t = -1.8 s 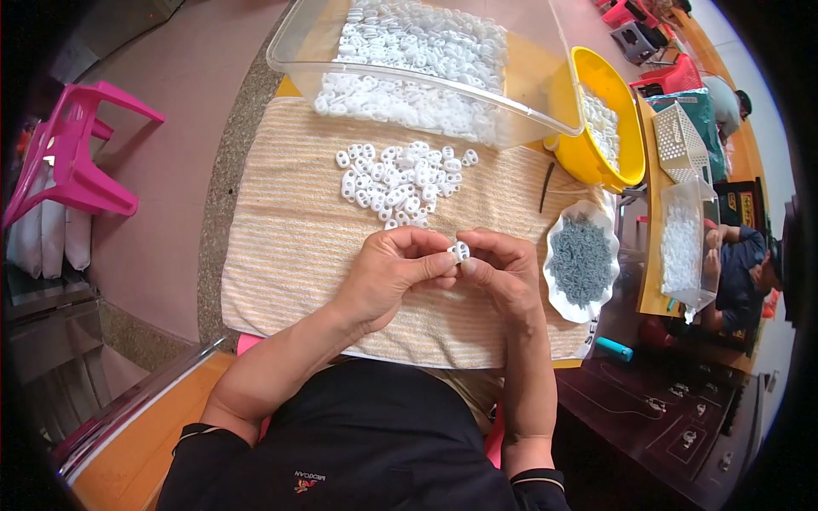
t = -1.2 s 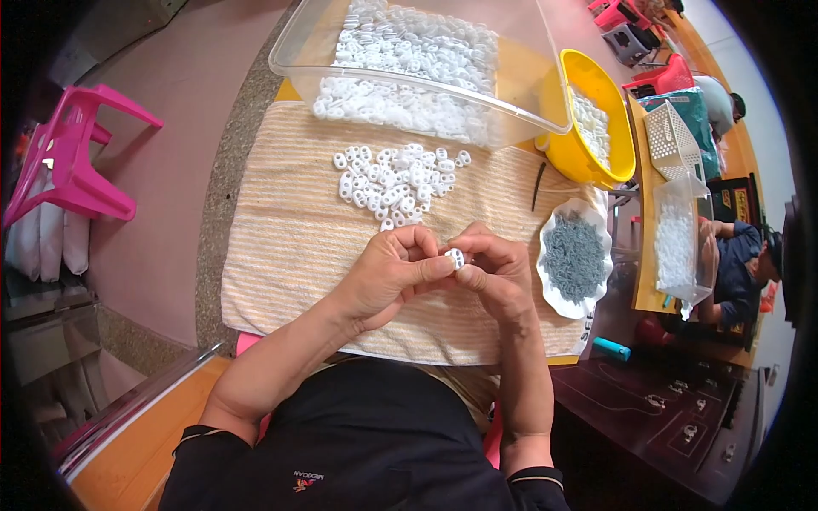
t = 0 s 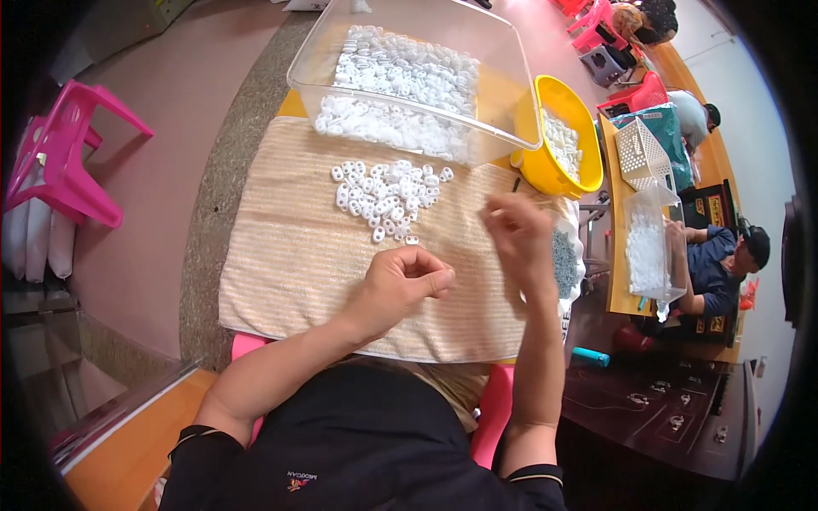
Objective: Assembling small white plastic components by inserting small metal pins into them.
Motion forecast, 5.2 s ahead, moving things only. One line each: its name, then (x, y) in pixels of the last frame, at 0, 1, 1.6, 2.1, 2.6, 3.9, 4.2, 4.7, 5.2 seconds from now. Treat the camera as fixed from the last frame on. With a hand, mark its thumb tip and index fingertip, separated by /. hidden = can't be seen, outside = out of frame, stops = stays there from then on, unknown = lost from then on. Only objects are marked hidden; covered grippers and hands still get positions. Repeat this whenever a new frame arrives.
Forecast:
small white plastic insert: hidden (434, 240) (442, 268) (440, 264) (439, 265) hidden hidden hidden hidden
left hand: (448, 277)/(446, 277) (442, 265)/(439, 263) (434, 260)/(443, 257) (433, 261)/(440, 261) (432, 262)/(439, 262) (452, 288)/(458, 281) (455, 286)/(462, 285) (451, 279)/(455, 283) (442, 267)/(445, 275)
right hand: (495, 214)/(496, 199) (437, 246)/(439, 243) (441, 273)/(445, 262) (514, 277)/(524, 269) (511, 276)/(520, 267) (480, 282)/(479, 283) (465, 282)/(461, 284) (463, 280)/(461, 280) (471, 255)/(469, 251)

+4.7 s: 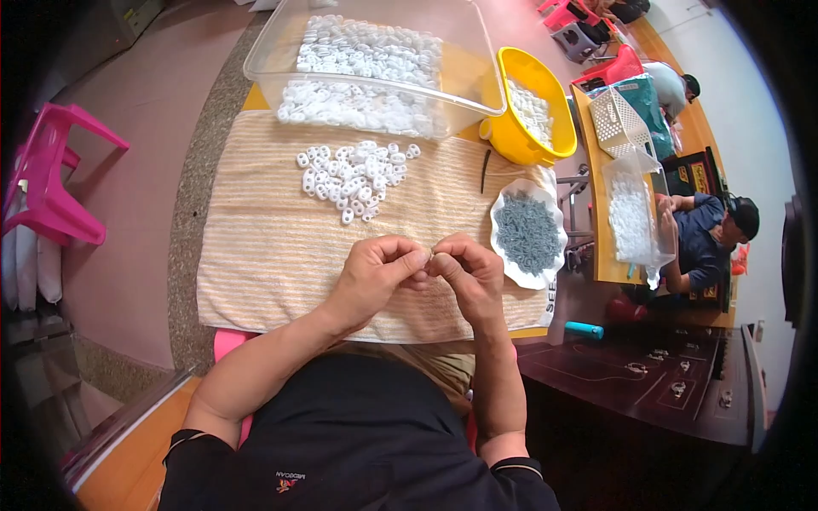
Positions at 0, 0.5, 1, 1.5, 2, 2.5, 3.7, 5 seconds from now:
right hand: (438, 255)/(436, 255) (445, 229)/(443, 225) (435, 253)/(431, 257) (431, 259)/(431, 256) (436, 253)/(432, 252) (433, 255)/(431, 256) (430, 256)/(428, 256) (429, 254)/(421, 257)

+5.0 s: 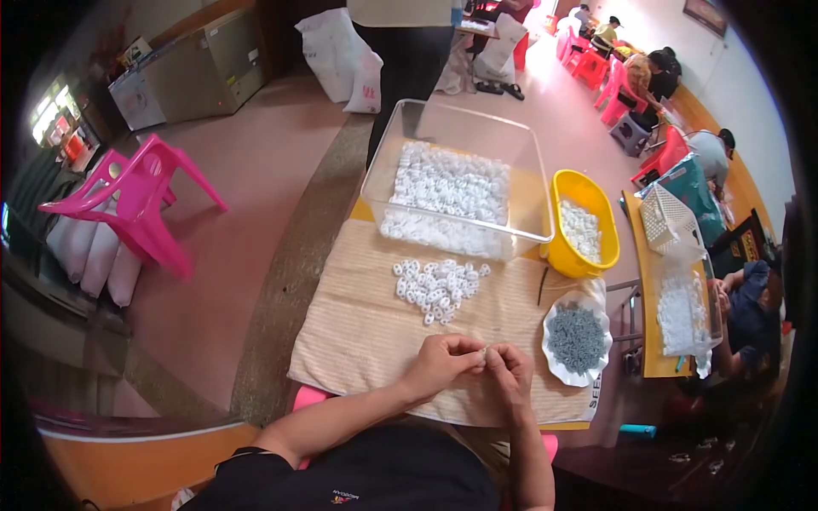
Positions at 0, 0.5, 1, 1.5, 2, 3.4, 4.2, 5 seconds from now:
small white plastic insert: (486, 350) (483, 355) (480, 350) (480, 346) (481, 345) (477, 334) (478, 335) (470, 327)
small grey pin: hidden hidden hidden (482, 349) (483, 348) (481, 332) (482, 333) (474, 324)
left hand: (482, 355)/(485, 349) (481, 358)/(485, 351) (477, 352)/(479, 347) (474, 348)/(477, 342) (475, 347)/(479, 342) (469, 335)/(472, 327) (470, 336)/(472, 328) (463, 331)/(465, 324)
right hand: (489, 353)/(483, 355) (487, 352)/(482, 357) (486, 352)/(480, 353) (489, 355)/(484, 344) (488, 356)/(485, 346) (477, 297)/(477, 292) (469, 294)/(469, 285) (486, 314)/(486, 300)

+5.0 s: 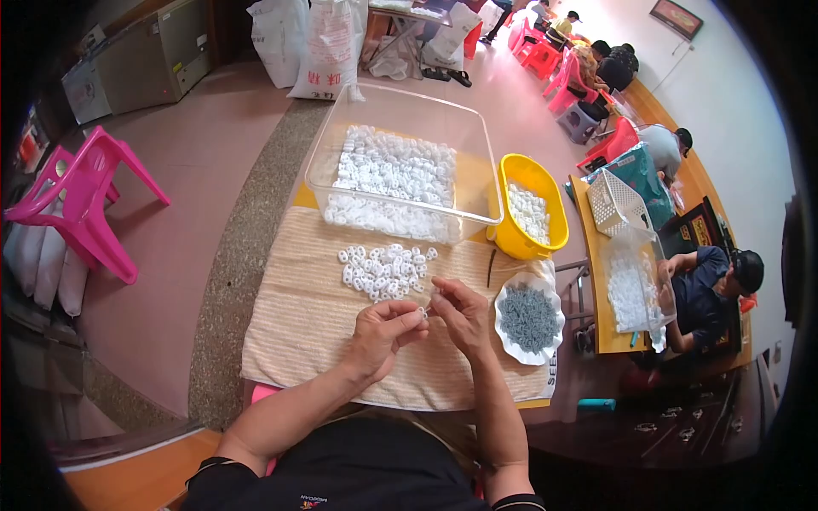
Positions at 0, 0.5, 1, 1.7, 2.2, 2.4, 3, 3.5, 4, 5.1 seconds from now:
white oval plastic component: (435, 293) (428, 309) (427, 312) (427, 313) (429, 324) (431, 325) (426, 317) stops
right hand: (437, 298)/(436, 284) (434, 315)/(429, 303) (429, 319)/(426, 303) (427, 322)/(424, 304) (435, 325)/(423, 314) (436, 324)/(428, 316) (428, 327)/(427, 311) (433, 321)/(430, 305) (436, 319)/(432, 302) (433, 322)/(427, 308)

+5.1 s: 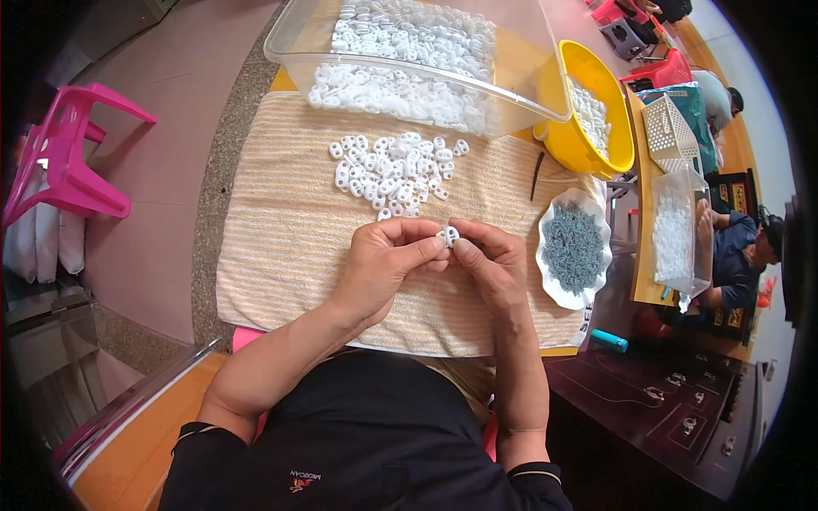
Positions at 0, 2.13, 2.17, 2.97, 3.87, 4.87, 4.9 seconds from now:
white oval plastic component: (451, 236) (609, 156) (618, 149) hidden hidden hidden hidden
left hand: (438, 241)/(441, 233) (433, 227)/(438, 229) (429, 223)/(436, 226) (408, 204)/(410, 205) (432, 223)/(437, 220) stops
right hand: (458, 244)/(450, 223) (605, 159)/(606, 151) (608, 156)/(609, 148) (449, 196)/(449, 183) (460, 233)/(461, 219) (491, 236)/(481, 223) (492, 236)/(481, 224)

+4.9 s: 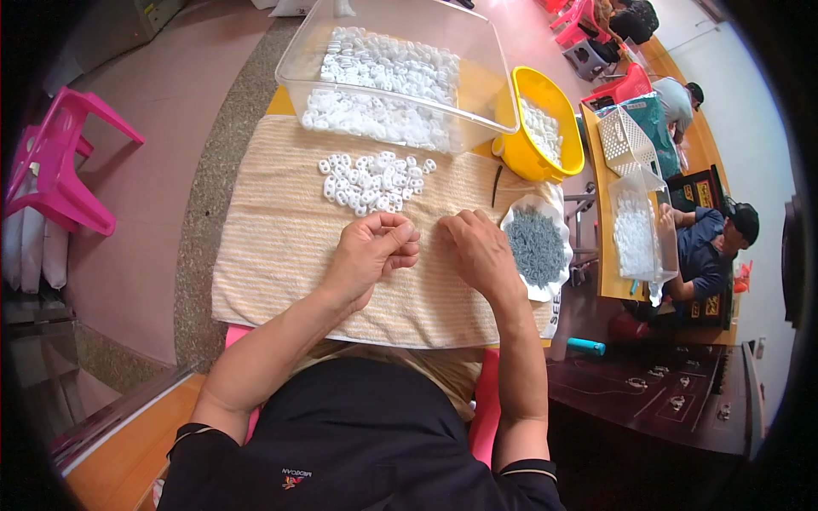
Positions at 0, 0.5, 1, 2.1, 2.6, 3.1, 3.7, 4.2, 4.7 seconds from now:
small grey pin: hidden (447, 232) (432, 241) (431, 247) stops
left hand: (408, 227)/(410, 225) (412, 230)/(414, 229) (417, 242)/(421, 235) unknown
right hand: (460, 239)/(450, 229) (456, 240)/(456, 228) (439, 246)/(436, 239) (438, 251)/(433, 246) (437, 254)/(431, 251) (435, 257)/(428, 256) (440, 254)/(432, 250) stops

